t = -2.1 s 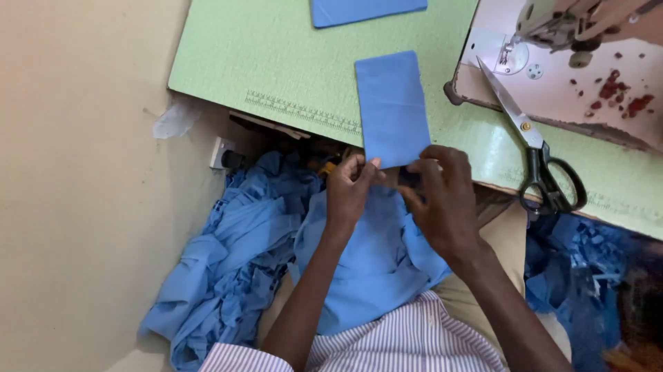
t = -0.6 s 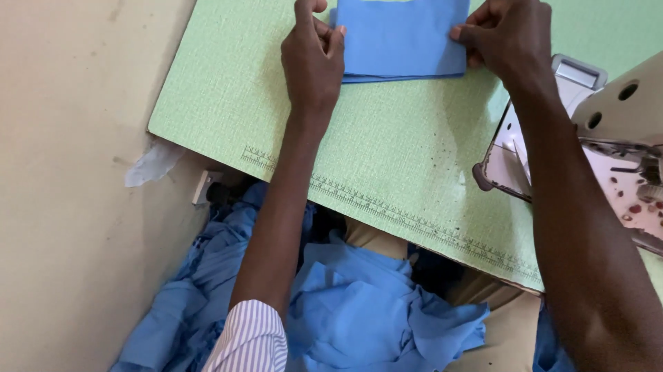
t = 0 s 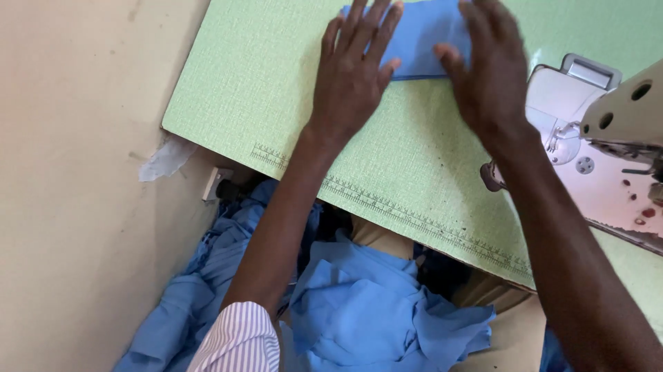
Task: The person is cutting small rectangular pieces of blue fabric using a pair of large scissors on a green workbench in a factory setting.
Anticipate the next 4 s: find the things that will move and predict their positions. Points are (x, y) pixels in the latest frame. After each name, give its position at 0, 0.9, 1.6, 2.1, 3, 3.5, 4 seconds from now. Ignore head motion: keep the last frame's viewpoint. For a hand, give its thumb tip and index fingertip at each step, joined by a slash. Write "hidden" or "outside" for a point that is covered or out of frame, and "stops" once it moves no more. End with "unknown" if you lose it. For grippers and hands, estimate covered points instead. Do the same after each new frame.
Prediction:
folded blue fabric strip: hidden (445, 344) outside (392, 302) (452, 287) (463, 277) (421, 174)
left hand: (398, 57)/(397, 5) (407, 370)/(401, 345) outside (315, 219)/(298, 195) outside outside (435, 93)/(431, 85)
right hand: (440, 47)/(465, 2) (481, 352)/(479, 345) outside outside outside (479, 315)/(483, 278) (449, 235)/(455, 229)

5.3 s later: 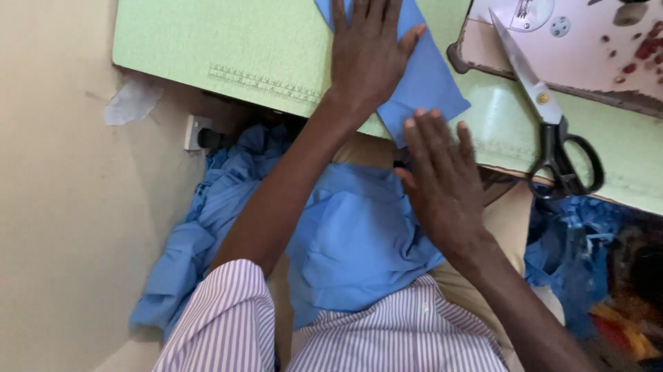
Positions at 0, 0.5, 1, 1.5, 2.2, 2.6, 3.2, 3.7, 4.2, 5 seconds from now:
folded blue fabric strip: (414, 77) (419, 77) (410, 78) (387, 87) (388, 85) (391, 87) (420, 92) (413, 80) (399, 77) (401, 75)
large black-handled scissors: (548, 112) (548, 112) (548, 112) (548, 112) (548, 112) (548, 112) (555, 131) (409, 224) (395, 191) (380, 160)
left hand: (427, 24)/outside (364, 91)/(363, 74) (345, 83)/(348, 81) (304, 73)/(314, 73) (301, 84)/(306, 75) (302, 80)/(309, 88) (368, 112)/(366, 124) (363, 108)/(361, 119) (342, 103)/(335, 109) (345, 107)/(335, 109)
right hand: (399, 164)/(407, 125) (496, 147)/(492, 120) (513, 129)/(483, 120) (476, 125)/(452, 113) (476, 120)/(450, 114) (468, 120)/(450, 118) (548, 196)/(576, 176) (422, 275)/(414, 291) (396, 244)/(400, 251) (384, 214)/(399, 234)

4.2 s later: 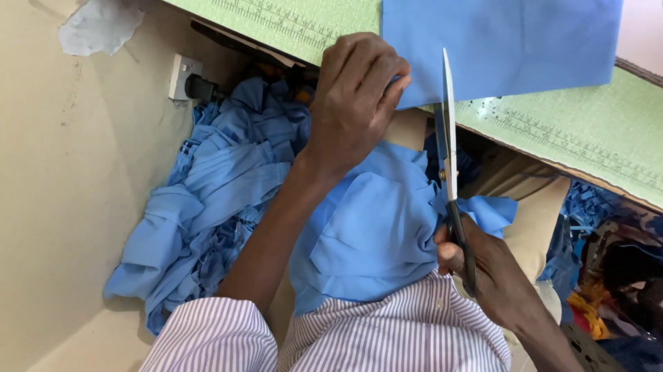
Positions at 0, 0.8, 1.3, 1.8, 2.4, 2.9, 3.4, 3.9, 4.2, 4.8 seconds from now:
folded blue fabric strip: (497, 43) (498, 40) (535, 38) (508, 47) (455, 61) (528, 68) (504, 63) outside outside outside
large black-handled scissors: (451, 186) (446, 149) (457, 133) (577, 225) (536, 190) (554, 159) (611, 177) outside stops
small blue fabric offcut: hidden hidden (424, 83) (444, 186) stops
left hand: (411, 68)/(402, 76) (411, 75)/(399, 76) (417, 106)/(416, 108) (484, 88)/(499, 4) outside (547, 29)/outside (538, 6)/outside (417, 73)/(420, 57) (430, 72)/(429, 69) outside
right hand: (438, 244)/(433, 248) (430, 210)/(439, 233) (446, 190)/(456, 235) (543, 294)/(520, 323) (509, 255)/(513, 270) (522, 232)/(576, 219) (564, 237)/(587, 256) (598, 178)/(656, 173) (474, 139)/(518, 101) outside

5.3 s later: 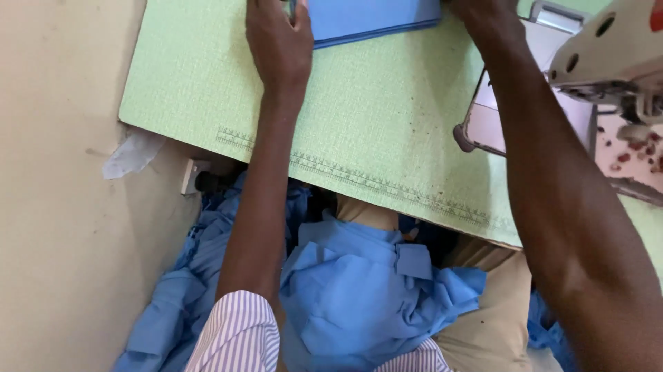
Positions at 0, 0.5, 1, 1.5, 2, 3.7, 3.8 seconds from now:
left hand: (297, 2)/outside (326, 121)/(321, 99) (364, 154)/(367, 136) (362, 153)/(363, 135) (364, 153)/(366, 136) (348, 150)/(352, 127) (350, 150)/(354, 128)
right hand: (340, 1)/outside outside (659, 167)/(657, 163) outside outside unknown

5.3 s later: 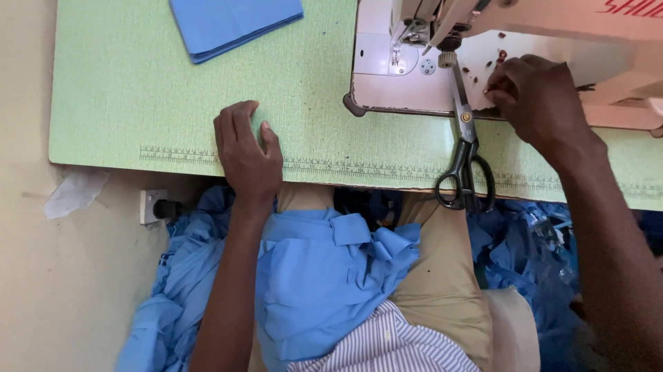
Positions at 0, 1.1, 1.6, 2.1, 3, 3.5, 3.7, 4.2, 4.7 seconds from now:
stack of blue fabric rectangles: (234, 21) (234, 21) (234, 21) (234, 21) (234, 21) (234, 21) (242, 34) (258, 62) (256, 71)
handful of red peanuts: (499, 70) (508, 62) (508, 62) (508, 62) (499, 73) (568, 96) (560, 119) (578, 102) (584, 149)
right hand: (491, 92)/(493, 83) (572, 193)/(575, 205) unknown

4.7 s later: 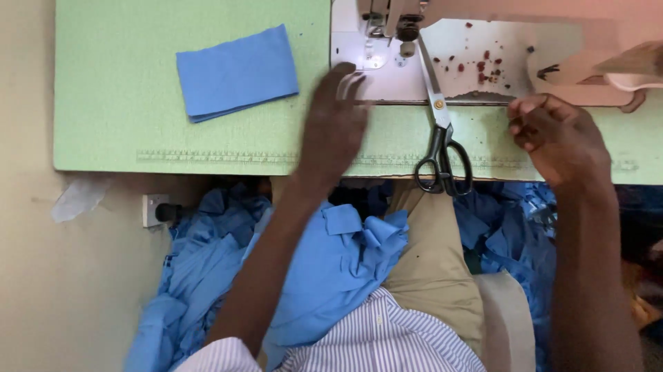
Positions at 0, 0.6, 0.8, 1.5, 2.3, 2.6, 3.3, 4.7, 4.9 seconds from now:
handful of red peanuts: (539, 126) (516, 74) (513, 67) (503, 69) (483, 64) (486, 61) (502, 60) (582, 114) (477, 177)
left hand: (365, 97)/(362, 74) (358, 120)/(367, 114) (358, 120)/(366, 113) (362, 122)/(367, 115) (362, 121)/(368, 116) (361, 122)/(366, 116) stops
right hand: (523, 109)/(520, 111) (504, 64)/(505, 62) (511, 57)/(507, 44) (503, 57)/(492, 50) (462, 69)/(470, 66) (473, 57)/(472, 58) (490, 54)/(493, 50) (581, 92)/(579, 91) (491, 161)/(480, 157)

